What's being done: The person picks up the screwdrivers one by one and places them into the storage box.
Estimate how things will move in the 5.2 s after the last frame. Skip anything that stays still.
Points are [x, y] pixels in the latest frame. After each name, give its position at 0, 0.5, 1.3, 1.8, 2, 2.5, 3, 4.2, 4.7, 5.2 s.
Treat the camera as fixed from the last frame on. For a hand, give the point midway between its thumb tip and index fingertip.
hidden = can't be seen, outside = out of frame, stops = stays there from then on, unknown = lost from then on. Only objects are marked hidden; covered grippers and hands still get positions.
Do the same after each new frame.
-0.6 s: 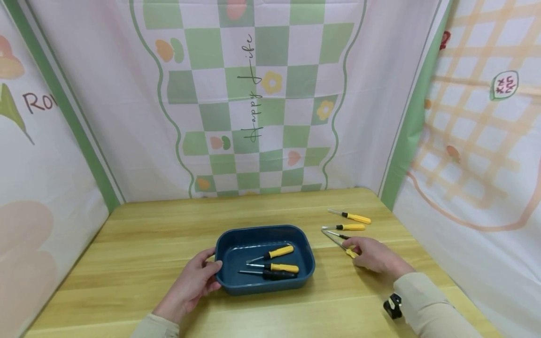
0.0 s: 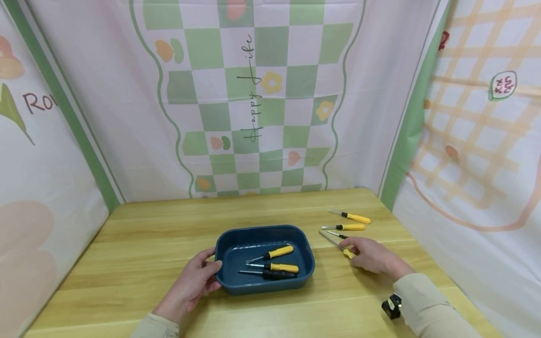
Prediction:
long screwdriver with yellow handle: [343, 250] [340, 241] [326, 234] [316, 233] [312, 233] [300, 232] [285, 232] [265, 244] stops
right hand: [356, 254] [350, 244] [337, 236] [328, 236] [324, 235] [311, 234] [298, 234] [283, 239] [283, 235] [284, 232]

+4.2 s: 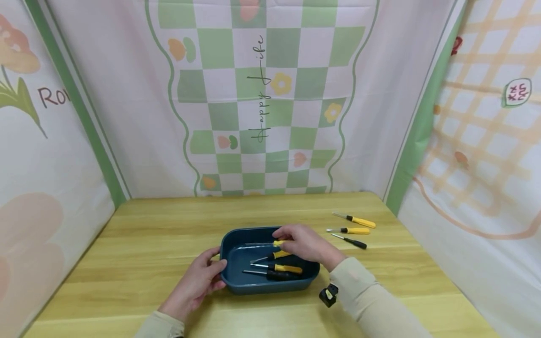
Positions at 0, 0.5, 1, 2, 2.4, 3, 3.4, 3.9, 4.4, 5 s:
right hand: [288, 240] [288, 236] [289, 233] [292, 231] [293, 229] [305, 222] [316, 220] [329, 219] [339, 219] [346, 222]

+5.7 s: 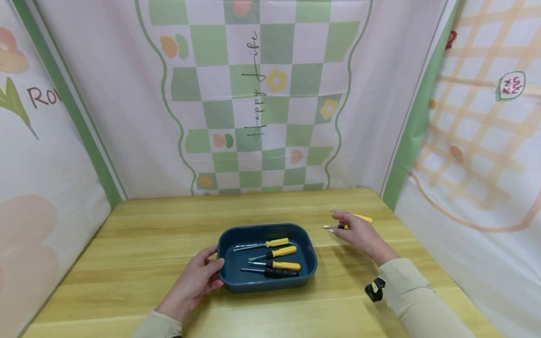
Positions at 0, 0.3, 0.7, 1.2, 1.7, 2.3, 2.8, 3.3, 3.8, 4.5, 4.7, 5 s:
small black-handled screwdriver: [347, 239] [347, 239] [347, 239] [347, 239] [347, 239] [347, 237] [346, 240] [345, 241] [342, 237] [336, 232] stops
right hand: [344, 223] [345, 225] [346, 227] [347, 231] [349, 235] [354, 238] [355, 243] [354, 244] [347, 238] [343, 235] [340, 234] [337, 233]

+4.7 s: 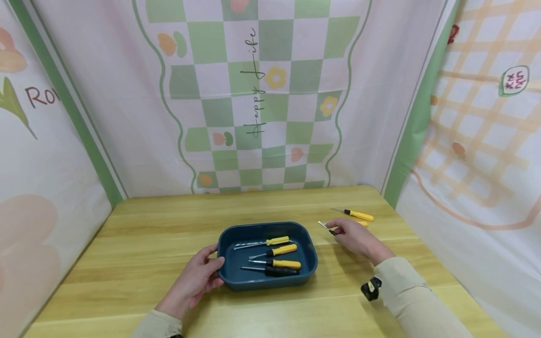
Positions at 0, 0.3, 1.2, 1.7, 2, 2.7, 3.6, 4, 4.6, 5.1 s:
small black-handled screwdriver: [333, 233] [330, 231] [318, 228] [311, 228] [304, 228] [292, 230] [282, 236] [278, 239] [276, 243] [278, 251]
right hand: [341, 232] [337, 231] [327, 228] [319, 227] [313, 226] [301, 228] [292, 234] [290, 236] stops

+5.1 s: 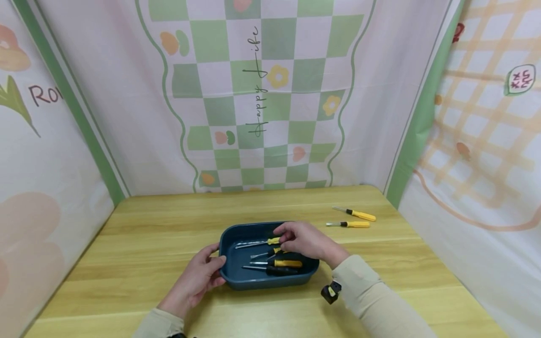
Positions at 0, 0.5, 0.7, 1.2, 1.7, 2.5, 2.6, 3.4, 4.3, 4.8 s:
right hand: [289, 239] [290, 238] [290, 238] [289, 237] [290, 234] [302, 222] [306, 220] [325, 214] [340, 214] [347, 214]

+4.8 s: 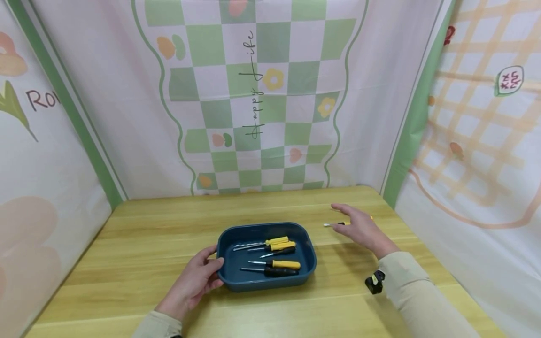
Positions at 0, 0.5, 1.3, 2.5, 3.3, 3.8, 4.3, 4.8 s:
yellow and black flathead screwdriver: [346, 223] [346, 223] [346, 223] [347, 229] [350, 239] [353, 239] [349, 241] [341, 234]
right hand: [344, 215] [347, 216] [351, 219] [353, 226] [354, 232] [358, 236] [354, 235] [345, 228]

